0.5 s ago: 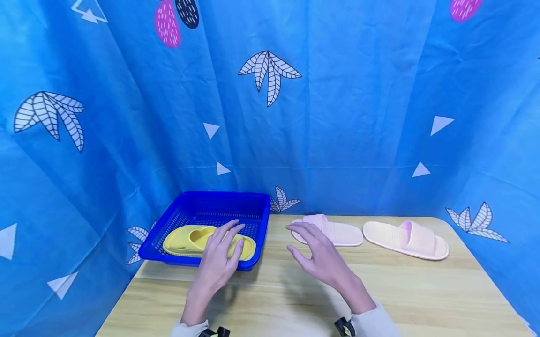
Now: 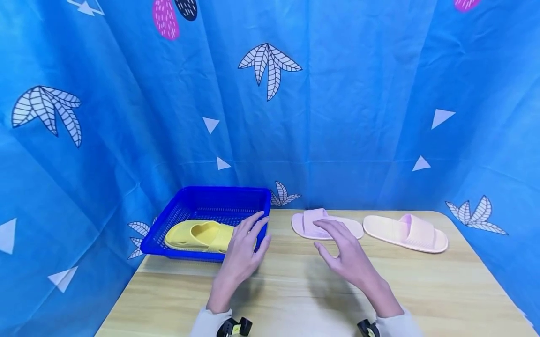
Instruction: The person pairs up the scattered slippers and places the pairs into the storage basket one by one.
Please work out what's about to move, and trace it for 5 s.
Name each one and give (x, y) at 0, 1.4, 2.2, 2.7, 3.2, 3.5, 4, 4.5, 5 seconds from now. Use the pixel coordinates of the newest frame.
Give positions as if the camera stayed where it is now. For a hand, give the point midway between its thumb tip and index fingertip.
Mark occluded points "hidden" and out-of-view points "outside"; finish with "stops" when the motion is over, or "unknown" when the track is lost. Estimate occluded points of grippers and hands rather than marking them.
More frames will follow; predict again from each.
left hand: (267, 227) (314, 215) (322, 212) (325, 216) (323, 221) (322, 221) (321, 225) stops
right hand: (312, 234) (372, 228) (392, 225) (401, 228) (406, 231) (408, 231) (410, 236) (412, 234) (413, 230)

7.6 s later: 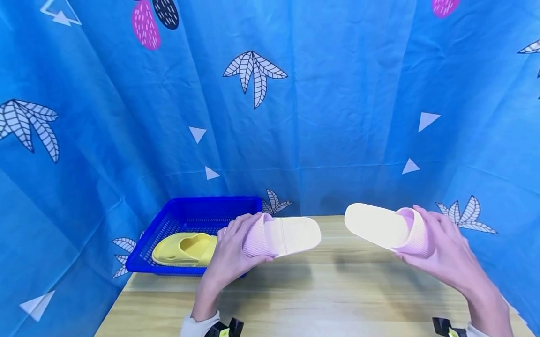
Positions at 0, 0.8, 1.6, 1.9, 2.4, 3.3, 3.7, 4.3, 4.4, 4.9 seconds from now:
pink slipper: (273, 237) (270, 236) (277, 240) (279, 240) (283, 242) (285, 244) stops
pink slipper: (400, 230) (385, 235) (371, 241) (367, 242) (365, 244) (355, 245) (352, 245) (346, 248) (345, 248) (342, 251)
left hand: (264, 237) (262, 236) (269, 239) (271, 240) (273, 241) (279, 244) (280, 245) (284, 247) stops
right hand: (404, 233) (390, 237) (374, 240) (372, 243) (368, 243) (360, 245) (356, 245) (351, 247) (350, 248) (345, 250)

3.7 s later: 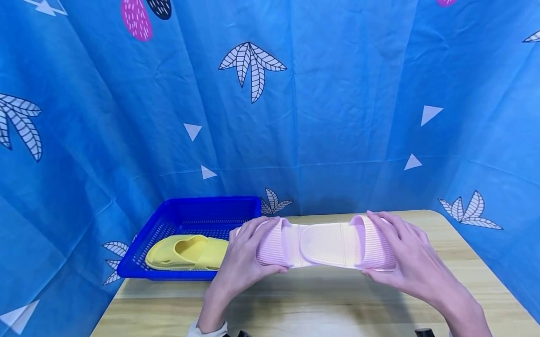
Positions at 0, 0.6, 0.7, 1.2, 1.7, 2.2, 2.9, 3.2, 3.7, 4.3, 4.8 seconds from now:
pink slipper: (286, 245) (288, 247) (287, 247) (288, 249) (288, 248) (291, 251) (295, 254) stops
pink slipper: (358, 244) (352, 248) (351, 248) (347, 251) (347, 251) (344, 253) (337, 255) (334, 256) (330, 256) stops
left hand: (281, 246) (286, 249) (286, 249) (288, 251) (289, 251) (295, 254) (300, 257) (302, 260) stops
right hand: (362, 245) (357, 247) (356, 248) (350, 250) (353, 252) (352, 254) (346, 256) (342, 258) (337, 258) (334, 258) (332, 259)

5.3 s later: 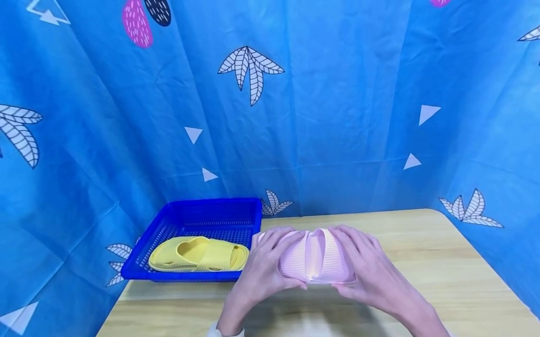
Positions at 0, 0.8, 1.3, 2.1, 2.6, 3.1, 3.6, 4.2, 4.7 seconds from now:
pink slipper: (300, 256) (298, 255) (304, 250) (306, 248) (307, 247) (306, 248) stops
pink slipper: (326, 256) (327, 255) (333, 251) (336, 249) (337, 249) (335, 250) (335, 249) (333, 250) (331, 248)
left hand: (304, 262) (301, 261) (276, 252) (241, 259) (218, 265) (198, 271) (188, 272) (181, 276) (182, 273)
right hand: (328, 259) (330, 258) (338, 253) (340, 252) (342, 250) (341, 251) (340, 251) (338, 252) (334, 250)

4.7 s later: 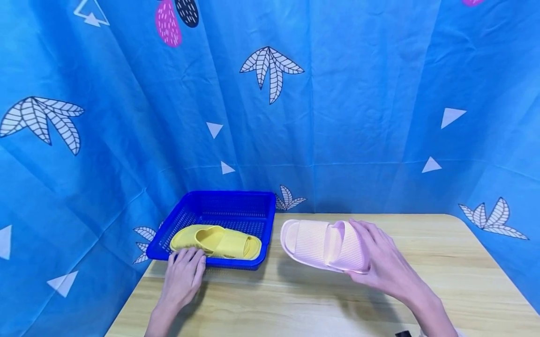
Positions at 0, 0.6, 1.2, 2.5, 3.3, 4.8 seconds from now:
pink slipper: (313, 242) (300, 233) (277, 221) (234, 210) (222, 209) (213, 217)
pink slipper: (341, 246) (326, 237) (301, 223) (254, 210) (239, 209) (230, 216)
right hand: (344, 248) (331, 238) (305, 223) (259, 208) (240, 206) (230, 216)

